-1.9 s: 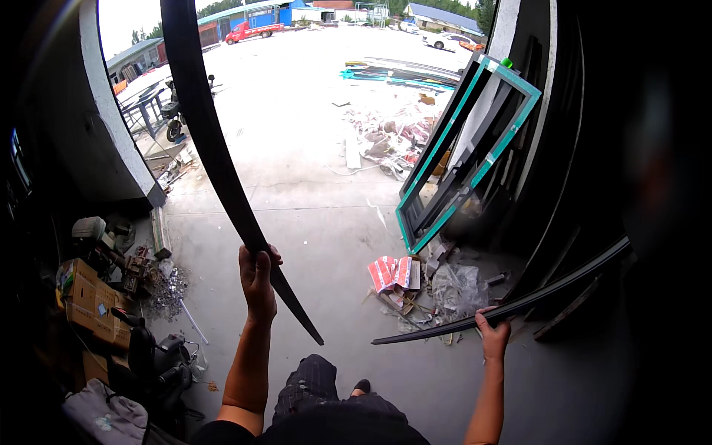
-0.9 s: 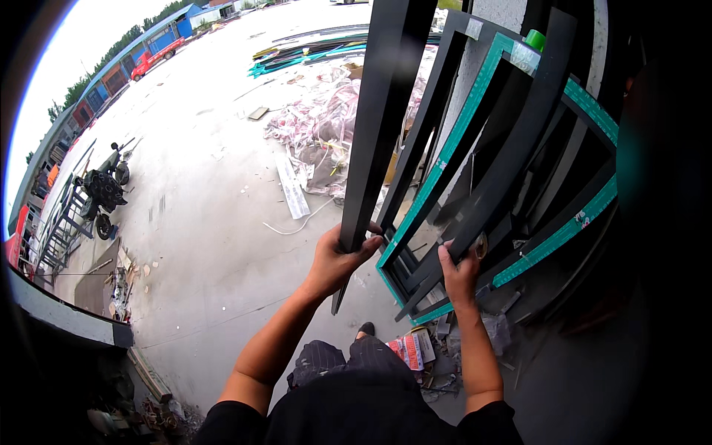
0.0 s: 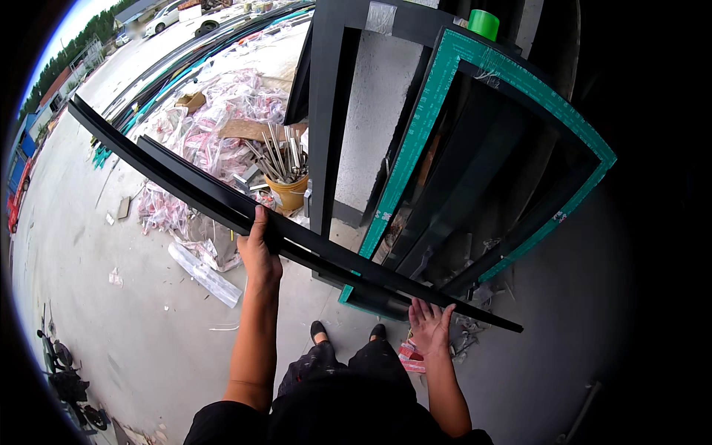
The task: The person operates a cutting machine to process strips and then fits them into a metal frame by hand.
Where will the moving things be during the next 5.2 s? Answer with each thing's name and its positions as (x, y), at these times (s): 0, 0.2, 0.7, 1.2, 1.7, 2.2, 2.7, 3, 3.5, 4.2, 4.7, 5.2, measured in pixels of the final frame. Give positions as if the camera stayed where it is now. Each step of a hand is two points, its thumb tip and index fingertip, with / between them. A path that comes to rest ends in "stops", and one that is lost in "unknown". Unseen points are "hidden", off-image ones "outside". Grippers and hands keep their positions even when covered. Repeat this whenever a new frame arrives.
long black strip: (267, 222) (271, 219) (172, 231) (279, 123) (370, 136) (383, 145) (384, 143) (380, 142) (384, 141) (384, 138) (387, 140) (389, 137)
shorter black strip: (300, 256) (290, 253) (470, 273) (492, 243) (430, 241) (418, 239) (415, 203) (424, 201) (415, 192) (423, 177) (427, 173) (445, 177)
left hand: (260, 208)/(265, 209) (259, 207)/(265, 209) (164, 187)/(172, 194) (313, 122)/(307, 122) (392, 146)/(379, 136) (401, 152)/(389, 152) stops
right hand: (450, 305)/(432, 298) (480, 295)/(465, 290) (585, 253)/(574, 255) (467, 244)/(469, 244) (404, 254)/(408, 251) (392, 253)/(398, 253) (384, 241)/(393, 240) (389, 240)/(397, 241) (394, 224)/(402, 221) (420, 168)/(423, 155) (422, 165)/(426, 159) (442, 167)/(446, 159)

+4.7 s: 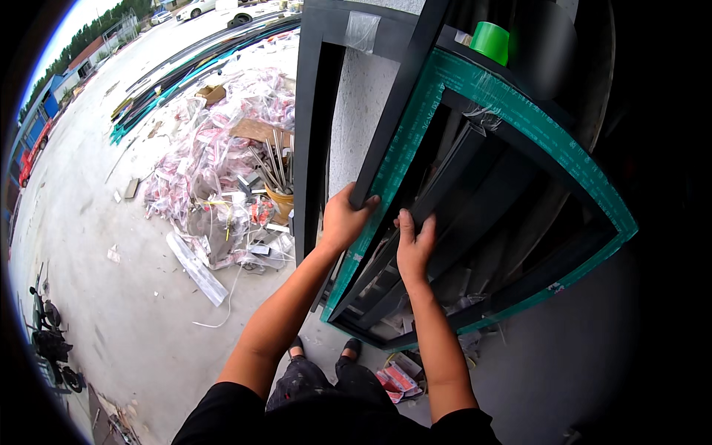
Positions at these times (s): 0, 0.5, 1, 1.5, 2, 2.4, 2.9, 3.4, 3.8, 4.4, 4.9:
long black strip: (369, 178) (372, 174) (375, 172) (365, 176) (354, 181) (358, 178) (348, 152) (375, 128) (376, 132) (390, 116) (389, 118)
shorter black strip: (409, 222) (431, 229) (426, 229) (440, 249) (412, 256) (410, 253) (406, 221) (388, 211) (391, 206) (396, 207) (401, 204)
left hand: (376, 199)/(365, 194) (378, 198)/(366, 191) (380, 200)/(368, 194) (370, 202)/(360, 195) (370, 201)/(360, 196) (370, 202)/(358, 199) (373, 178)/(363, 170) (392, 156)/(371, 131) (392, 158)/(369, 128) (410, 138)/(385, 112) (410, 138)/(392, 122)
right hand: (404, 212)/(411, 205) (428, 218)/(437, 208) (426, 217)/(435, 208) (436, 242)/(445, 226) (419, 253)/(429, 224) (401, 246)/(403, 240) (395, 211)/(396, 217) (380, 203)/(394, 184) (376, 200)/(394, 189) (386, 205)/(395, 206) (393, 206)/(396, 204)

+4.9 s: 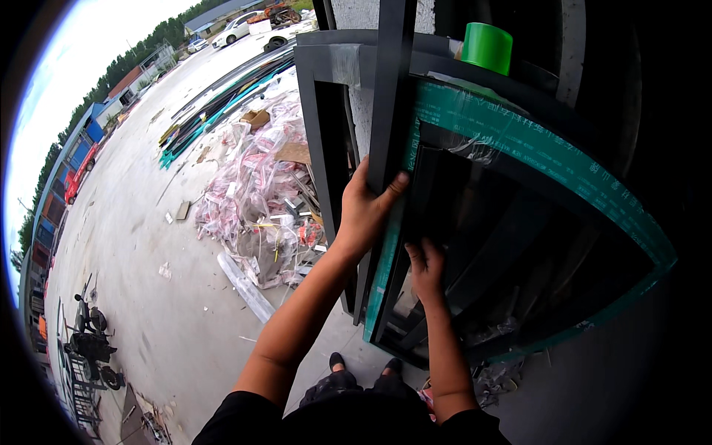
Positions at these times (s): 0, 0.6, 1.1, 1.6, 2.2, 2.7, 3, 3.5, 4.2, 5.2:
long black strip: (385, 156) (387, 159) (379, 157) (382, 156) (390, 169) hidden hidden hidden (367, 166) (366, 141)
shorter black strip: (416, 239) (412, 237) (414, 239) (415, 236) (408, 244) hidden hidden hidden (394, 241) (395, 219)
metal frame with green film: (506, 250) (506, 250) (506, 250) (506, 250) (506, 250) (511, 258) (509, 264) (507, 264) (482, 238) (479, 239)
dark gray window frame: (412, 195) (412, 195) (412, 195) (412, 195) (412, 195) (412, 195) (412, 195) (412, 195) (386, 199) (385, 202)
left hand: (407, 176)/(392, 157) (408, 176)/(383, 152) (404, 172)/(388, 157) (411, 170)/(395, 155) (422, 179)/(397, 153) (430, 172)/(403, 148) (427, 170)/(400, 147) (435, 174)/(409, 151) (388, 179)/(367, 162) (392, 158)/(369, 147)
right hand: (406, 242)/(412, 239) (401, 236)/(408, 236) (410, 241)/(410, 242) (410, 235)/(408, 237) (395, 244)/(408, 238) (413, 246)/(425, 246) (413, 247)/(425, 246) (417, 248)/(433, 242) (375, 246)/(392, 244) (390, 225)/(392, 216)

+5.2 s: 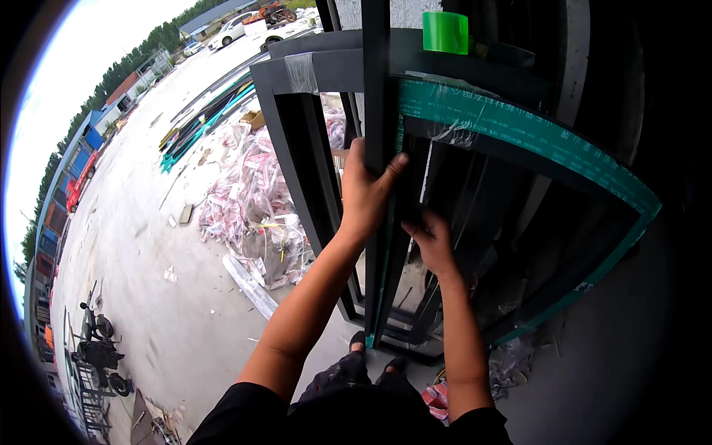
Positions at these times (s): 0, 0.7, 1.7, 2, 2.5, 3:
long black strip: (378, 139) (384, 139) (385, 146) (381, 144) (411, 189) (404, 173)
shorter black strip: (407, 217) (405, 219) (396, 251) (394, 249) (391, 271) (398, 252)
metal frame with green film: (489, 234) (488, 237) (491, 236) (488, 238) (484, 262) (471, 267)
left hand: (405, 156)/(381, 146) (407, 159)/(383, 149) (418, 167)/(377, 154) (413, 159)/(377, 146) (418, 206)/(368, 169) (418, 209)/(354, 164)
right hand: (403, 223)/(404, 214) (400, 220)/(405, 212) (376, 291)/(392, 279) (374, 291)/(393, 279) (356, 297)/(381, 285) (377, 284)/(394, 283)

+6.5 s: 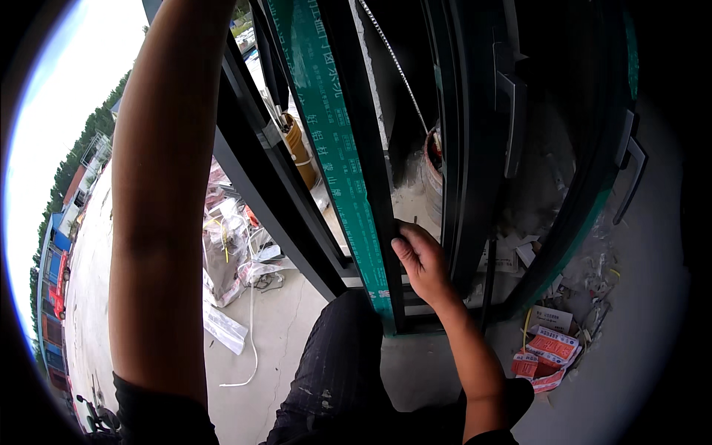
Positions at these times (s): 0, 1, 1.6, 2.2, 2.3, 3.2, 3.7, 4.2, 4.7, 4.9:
shorter black strip: (362, 122) (377, 59) (396, 117) (367, 166) (355, 156) (358, 177) (360, 165) (355, 160) (375, 167) (374, 164)
metal frame with green film: (495, 145) (497, 76) (512, 122) (483, 173) (489, 178) (486, 182) (484, 184) (483, 192) (487, 196) (487, 186)
right hand: (391, 247)/(392, 230) (381, 207)/(384, 194) (389, 241)/(397, 227) (448, 262)/(430, 254) (413, 276)/(396, 267) (396, 308)/(399, 295) (394, 309)/(401, 295) (445, 277)/(438, 273) (433, 295)/(434, 292) (447, 312)/(450, 309)

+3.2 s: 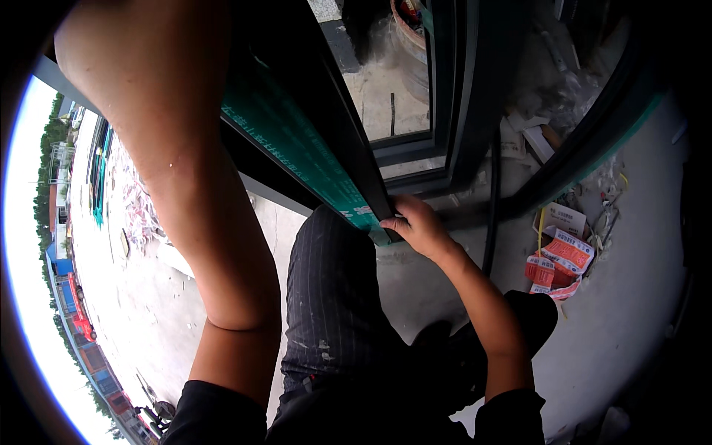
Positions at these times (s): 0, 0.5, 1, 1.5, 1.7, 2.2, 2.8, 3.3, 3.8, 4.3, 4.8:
long black strip: (489, 256) (489, 256) (489, 256) (489, 256) (489, 256) (489, 256) (489, 256) (498, 274) (495, 249) (582, 353) hidden
shorter black strip: (284, 56) (296, 45) (298, 46) (326, 48) (322, 43) (272, 19) (303, 57) (222, 40) (146, 83) hidden hidden
metal frame with green film: (473, 49) (472, 52) (470, 62) (476, 67) (476, 53) (464, 40) (464, 68) (457, 64) (441, 67) hidden hidden
right hand: (381, 220)/(381, 201) (380, 221)/(384, 202) (438, 170)/(428, 163) (426, 192)/(426, 187) (446, 214)/(449, 209) (411, 237)/(409, 227) (393, 242)/(395, 229) (479, 249)/(492, 238) (475, 259)/(482, 256) (500, 335)/(513, 327) unknown

